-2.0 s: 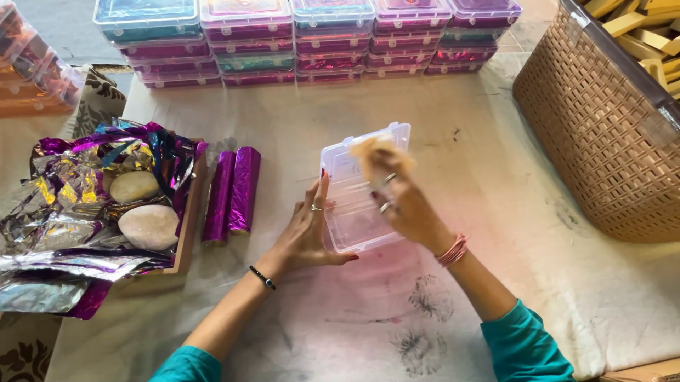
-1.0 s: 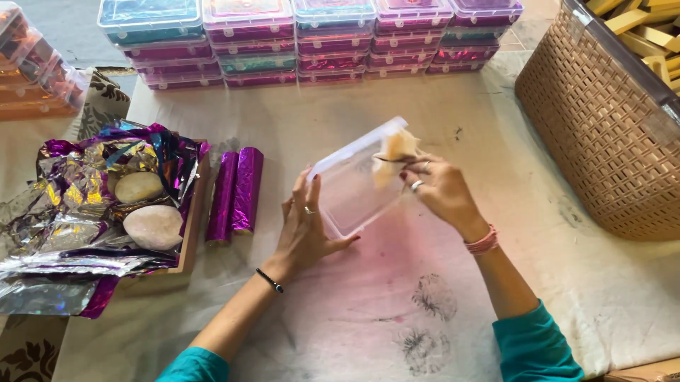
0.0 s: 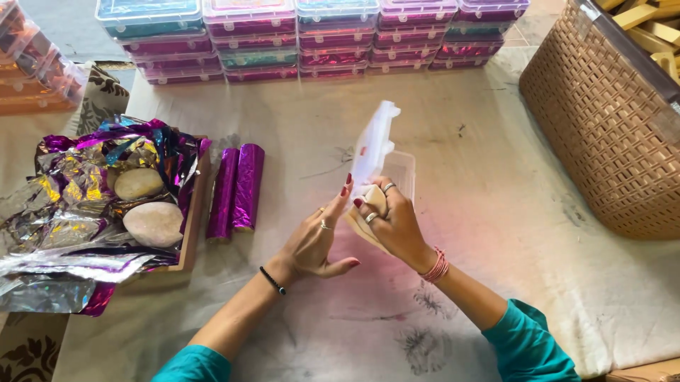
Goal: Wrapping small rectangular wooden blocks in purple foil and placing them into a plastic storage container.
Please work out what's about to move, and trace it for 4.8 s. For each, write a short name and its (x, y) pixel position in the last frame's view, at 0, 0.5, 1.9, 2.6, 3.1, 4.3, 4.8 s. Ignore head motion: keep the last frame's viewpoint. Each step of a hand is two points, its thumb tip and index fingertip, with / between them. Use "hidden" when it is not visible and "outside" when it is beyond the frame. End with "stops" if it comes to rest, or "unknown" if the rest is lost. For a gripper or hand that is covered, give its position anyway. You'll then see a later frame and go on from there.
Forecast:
clear plastic hinged box: (380, 180) (361, 181) (353, 183) (337, 186) (342, 195) (337, 194) (324, 174)
pale yellow wiping cloth: (368, 212) (410, 204) (379, 169) (349, 191) (386, 156) (401, 162) (369, 211)
left hand: (360, 258)/(342, 188) (322, 202)/(283, 164) (368, 239)/(358, 213) (306, 198)/(324, 192) (322, 196)/(333, 204) (351, 227)/(351, 188) (354, 223)/(355, 193)
right hand: (358, 203)/(366, 184) (419, 166)/(406, 181) (377, 190)/(370, 166) (353, 223)/(351, 197) (367, 204)/(373, 170) (381, 188)/(383, 174) (378, 194)/(363, 193)

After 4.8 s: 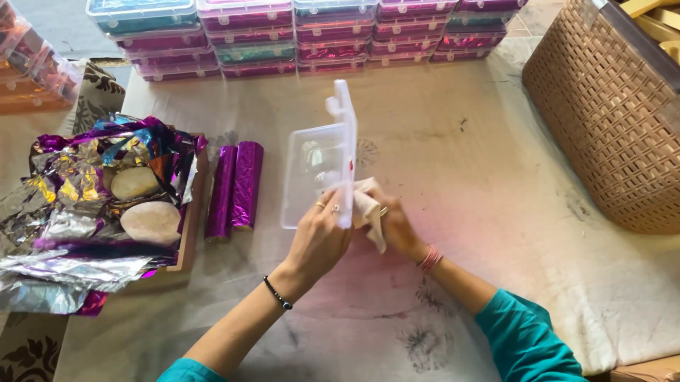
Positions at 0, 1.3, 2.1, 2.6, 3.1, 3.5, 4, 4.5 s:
clear plastic hinged box: (324, 173) (360, 175) (351, 179) (352, 172) (352, 172) (352, 172) (361, 171) (360, 170)
pale yellow wiping cloth: (369, 210) (450, 129) stops
purple foil-wrapped block: (246, 186) (246, 186) (246, 186) (249, 180) (276, 189) (285, 192) (292, 186) (350, 203)
left hand: (354, 222)/(355, 192) (374, 231)/(365, 202) (337, 210)/(320, 186) (264, 193)/(233, 179) (280, 207)/(259, 194) (290, 209)/(270, 198) (290, 196)/(295, 200) (348, 212)/(353, 210)
right hand: (378, 193)/(362, 192) (409, 165)/(408, 169) (406, 189)/(391, 159) (400, 181)/(391, 161) (399, 181)/(391, 164) (398, 181)/(392, 164) (356, 210)/(354, 201) (373, 215)/(350, 175)

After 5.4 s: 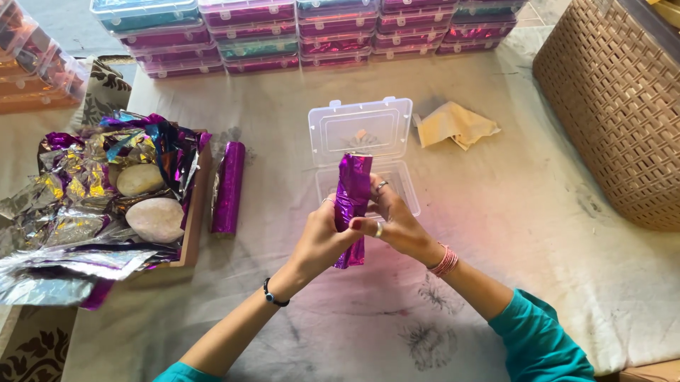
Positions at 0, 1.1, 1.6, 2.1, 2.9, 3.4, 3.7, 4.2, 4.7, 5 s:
purple foil-wrapped block: (352, 209) (355, 212) (359, 221) (369, 241) (370, 181) (366, 178) (359, 184) (371, 197) (356, 211) (353, 215)
left hand: (367, 220)/(359, 203) (364, 232)/(366, 215) (366, 244)/(378, 227) (369, 262)/(399, 249) (359, 212)/(352, 186) (349, 203)/(345, 175) (336, 199)/(336, 174) (346, 207)/(355, 189) (331, 211)/(340, 199) (335, 216)/(340, 205)
right hand: (355, 223)/(349, 181) (381, 180)/(382, 178) (391, 181)/(387, 154) (407, 213)/(375, 199) (400, 177)/(382, 163) (389, 188)/(382, 159) (384, 191)/(403, 135) (392, 203)/(387, 180) (375, 214)/(373, 196) (375, 218)/(373, 205)

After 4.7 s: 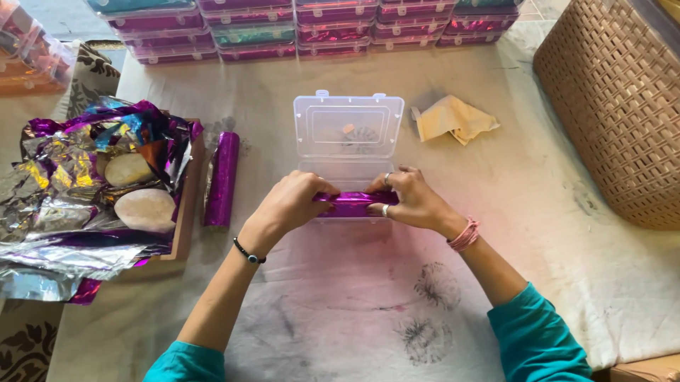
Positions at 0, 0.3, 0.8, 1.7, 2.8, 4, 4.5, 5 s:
purple foil-wrapped block: (354, 204) (342, 209) stops
purple foil-wrapped block: (221, 179) (221, 179) (221, 179) (217, 177) (329, 193) (365, 185) (398, 153) (369, 206)
left hand: (328, 204)/(337, 192) (332, 208)/(337, 197) (318, 189)/(320, 182) (231, 176)/(211, 173) (325, 207)/(335, 195) (361, 225)/(348, 210) (362, 202)/(357, 197) (357, 210)/(349, 148)
right hand: (372, 207)/(371, 189) (373, 211)/(371, 198) (375, 202)/(373, 191) (377, 200)/(377, 191) (369, 199)/(361, 159) (373, 185)/(361, 168) (408, 151)/(399, 141) (372, 198)/(363, 185)

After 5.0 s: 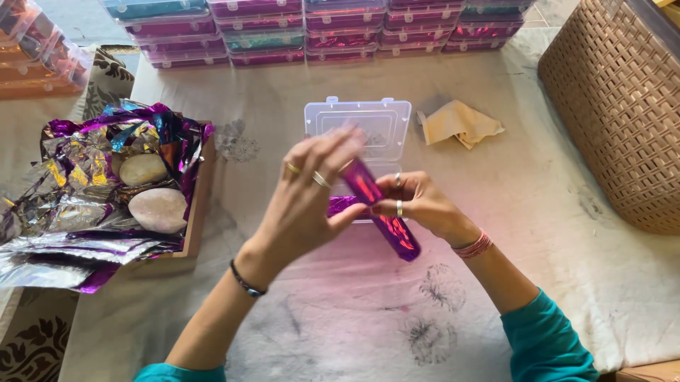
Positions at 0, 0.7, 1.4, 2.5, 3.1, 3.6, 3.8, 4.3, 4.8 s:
clear plastic hinged box: (356, 169) (356, 169) (356, 169) (356, 169) (356, 169) (356, 169) (356, 169) (349, 189) (353, 182)
purple foil-wrapped block: (378, 207) (371, 214) (355, 180) (358, 179) (356, 179) (356, 179) (357, 179) (352, 178) (349, 171)
left hand: (365, 211)/(359, 150) (343, 201)/(352, 189) (319, 178)/(327, 164) (325, 190)/(333, 180) (322, 187)/(330, 181) (322, 187)/(329, 180) (323, 187)/(330, 179) (321, 189)/(328, 181) (322, 181)/(325, 177)
right hand: (379, 199)/(370, 187) (376, 221)/(361, 199) (419, 192)/(394, 173) (396, 185)/(384, 167) (391, 184)/(386, 175) (402, 189)/(389, 177) (406, 178)/(404, 162) (407, 183)/(394, 174) (430, 162)/(416, 160)

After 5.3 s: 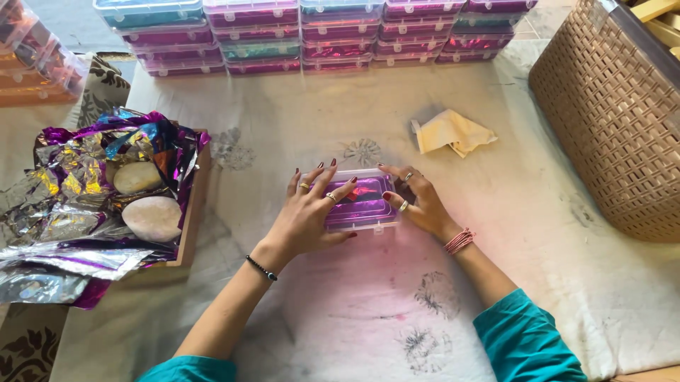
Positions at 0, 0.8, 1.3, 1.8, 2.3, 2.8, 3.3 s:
clear plastic hinged box: (352, 201) (350, 195) (344, 187) (341, 185) (341, 191) (344, 193) (337, 185)
left hand: (351, 234)/(354, 181) (327, 232)/(321, 164) (329, 232)/(318, 168) (329, 226)/(318, 166) (329, 226)/(315, 165) (332, 226)/(315, 166) (337, 219)/(310, 159)
right hand: (384, 198)/(382, 168) (370, 234)/(370, 173) (370, 231)/(370, 182) (371, 227)/(365, 184) (377, 223)/(366, 188) (375, 220)/(369, 191) (373, 214)/(371, 178)

